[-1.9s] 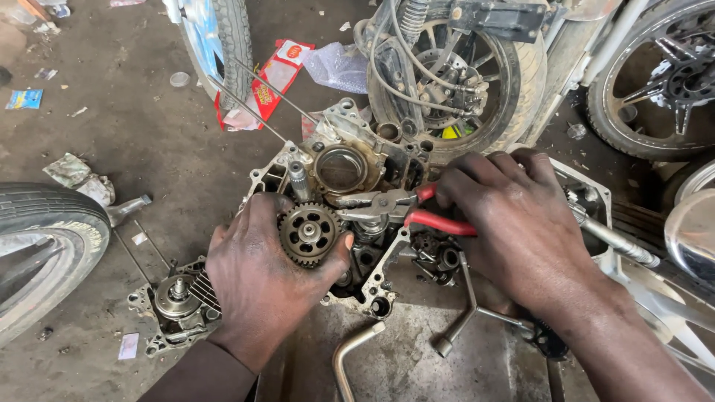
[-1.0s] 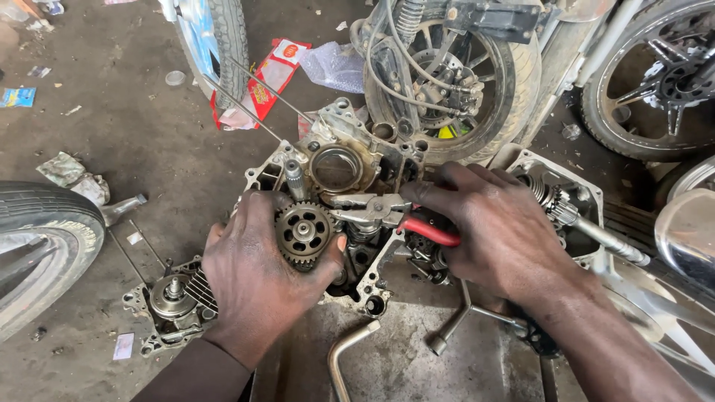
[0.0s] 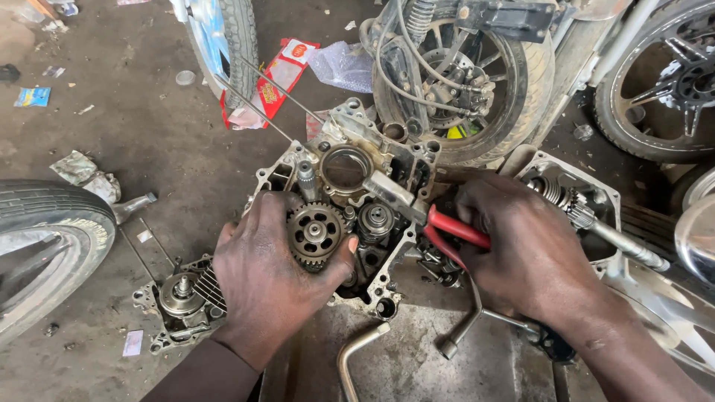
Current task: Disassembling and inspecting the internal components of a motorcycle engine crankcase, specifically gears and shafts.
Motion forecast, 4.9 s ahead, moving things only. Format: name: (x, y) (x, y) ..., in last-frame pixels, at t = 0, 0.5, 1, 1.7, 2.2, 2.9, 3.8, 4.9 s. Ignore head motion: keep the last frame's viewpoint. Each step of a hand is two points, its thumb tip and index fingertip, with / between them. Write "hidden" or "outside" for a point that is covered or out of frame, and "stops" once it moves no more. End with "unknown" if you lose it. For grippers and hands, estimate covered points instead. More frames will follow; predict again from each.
red-handled pliers: (427, 216) (446, 199) (406, 270) (397, 262) (397, 263) (406, 247) (408, 219) (410, 220)
left hand: (352, 239)/(291, 219) (330, 224)/(293, 212) (317, 216)/(294, 212) (318, 216)/(293, 210) (323, 219)/(294, 212) (386, 253)/(359, 203) (380, 243)/(285, 168) (354, 236)/(291, 166)
right hand: (483, 247)/(470, 229) (485, 289)/(456, 256) (475, 324)/(416, 318) (428, 257)/(389, 308) (407, 284)/(400, 316) (427, 333)/(425, 234) (426, 275)/(405, 207) (411, 289)/(408, 203)

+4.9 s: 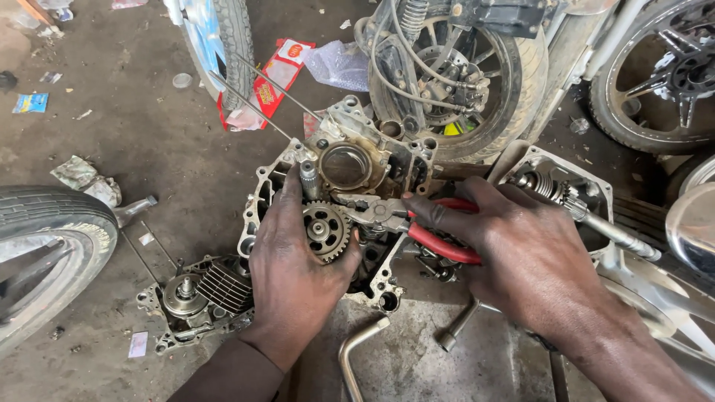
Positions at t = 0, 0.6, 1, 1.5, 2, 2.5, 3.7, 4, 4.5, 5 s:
red-handled pliers: (406, 217) (400, 218) (402, 226) (398, 233) (404, 229) (432, 194) (516, 272) (518, 274) (469, 237) (432, 225)
left hand: (352, 234)/(289, 167) (348, 239)/(294, 183) (349, 232)/(305, 207) (351, 230)/(302, 201) (350, 233)/(296, 182) (351, 231)/(297, 181) (353, 233)/(298, 186) (354, 233)/(299, 187) (352, 235)/(293, 190) (345, 250)/(291, 185)
right hand: (408, 284)/(403, 201) (395, 287)/(403, 205) (460, 280)/(406, 205) (434, 299)/(410, 210) (431, 292)/(414, 206) (441, 274)/(448, 166) (564, 331)/(544, 261) (552, 334)/(536, 300) (498, 300)/(478, 275) (450, 288)/(452, 276)

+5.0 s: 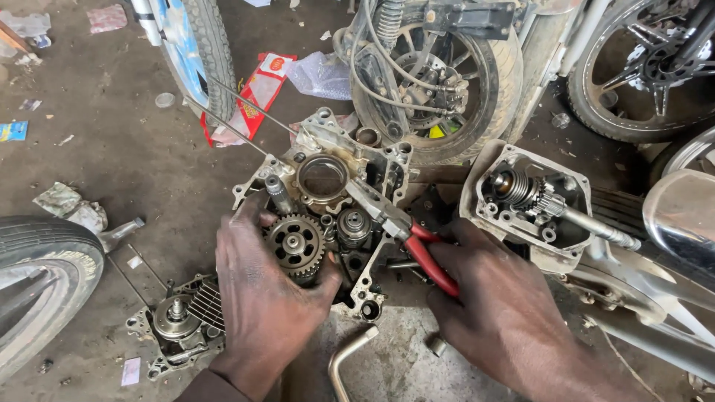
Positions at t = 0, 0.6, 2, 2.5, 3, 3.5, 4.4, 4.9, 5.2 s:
red-handled pliers: (409, 233) (389, 378) outside stops
left hand: (327, 264)/(267, 203) (274, 234)/(278, 217) (331, 266)/(278, 205) (314, 259)/(284, 217) (311, 253)/(286, 219) (307, 248)/(285, 210) (298, 240)/(283, 209) stops
right hand: (434, 295)/(437, 282) (409, 392)/(423, 378) (343, 253)/(317, 208) (331, 240)/(325, 218) (347, 253)/(321, 213) (340, 247)/(327, 220) (352, 254)/(338, 209) (355, 254)/(335, 213) (360, 252)/(343, 222)

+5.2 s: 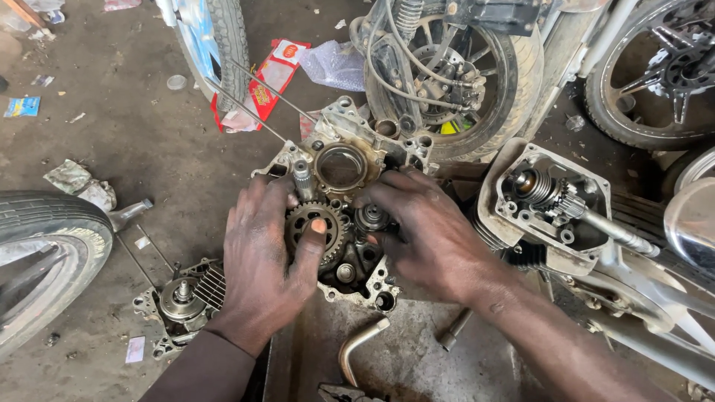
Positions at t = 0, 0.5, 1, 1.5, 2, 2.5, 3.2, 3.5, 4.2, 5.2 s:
black grooved shift drum: (372, 216) (369, 215) (370, 214) (430, 180) (467, 267) (462, 297) hidden hidden hidden (449, 285)
right hand: (376, 240)/(360, 209) (374, 239)/(359, 201) (366, 242)/(360, 194) (417, 189)/(425, 160) (452, 291)/(466, 269) (486, 317)/(463, 297) (411, 236)/(416, 234) (360, 248)/(351, 234) (362, 253)/(367, 248) (438, 207)/(428, 185)

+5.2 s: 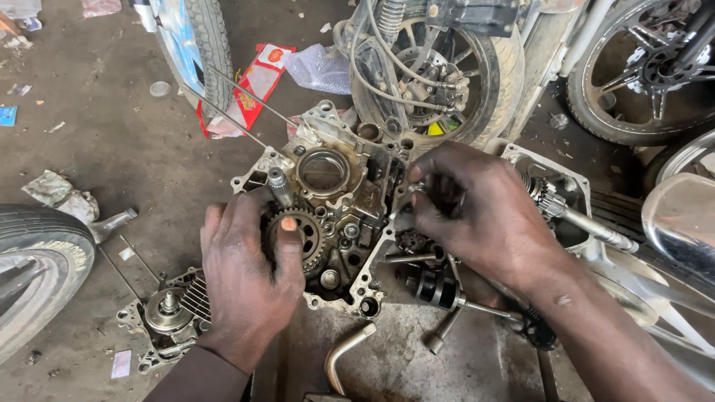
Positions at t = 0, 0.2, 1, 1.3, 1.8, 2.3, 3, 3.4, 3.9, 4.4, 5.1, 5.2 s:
steel gear cluster on shaft: (293, 238) (293, 238) (293, 238) (293, 238) (293, 238) (293, 238) (296, 238) (291, 230) (274, 225) (269, 214) (287, 222) (291, 221)
small metal shift fork: (422, 188) (434, 215) hidden hidden hidden hidden hidden hidden hidden hidden hidden hidden
small metal shift fork: hidden hidden hidden hidden (343, 231) (407, 230) hidden hidden hidden hidden hidden hidden
left hand: (287, 222)/(277, 203) (288, 222)/(277, 202) (288, 222)/(278, 200) (287, 220)/(277, 201) (287, 220)/(276, 203) (289, 220)/(276, 203) (346, 258)/(277, 214) (327, 235)/(269, 213) (316, 216)/(251, 198) (319, 207)/(250, 192) (332, 213)/(270, 200) (337, 216)/(277, 204)
right hand: (419, 210)/(408, 189) (431, 240)/(425, 213) (356, 238)/(342, 208) (346, 254)/(331, 221) (371, 249)/(371, 234) (441, 243)/(434, 232) (352, 262)/(353, 218) (357, 257)/(361, 248) (357, 257)/(361, 245) (360, 258)/(364, 249) (357, 257)/(354, 240) (357, 259)/(352, 236)

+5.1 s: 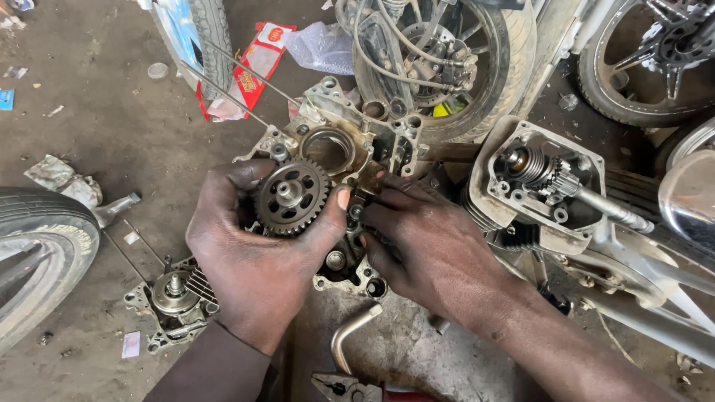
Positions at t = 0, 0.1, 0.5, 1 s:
steel gear cluster on shaft: (292, 198) (296, 197) (302, 198) (335, 213)
left hand: (338, 188)/(273, 174) (344, 192)/(281, 179) (343, 189)/(290, 181) (313, 187)/(300, 212)
right hand: (363, 234)/(360, 218) (363, 236)/(358, 214) (365, 235)/(351, 186) (353, 236)/(354, 210)

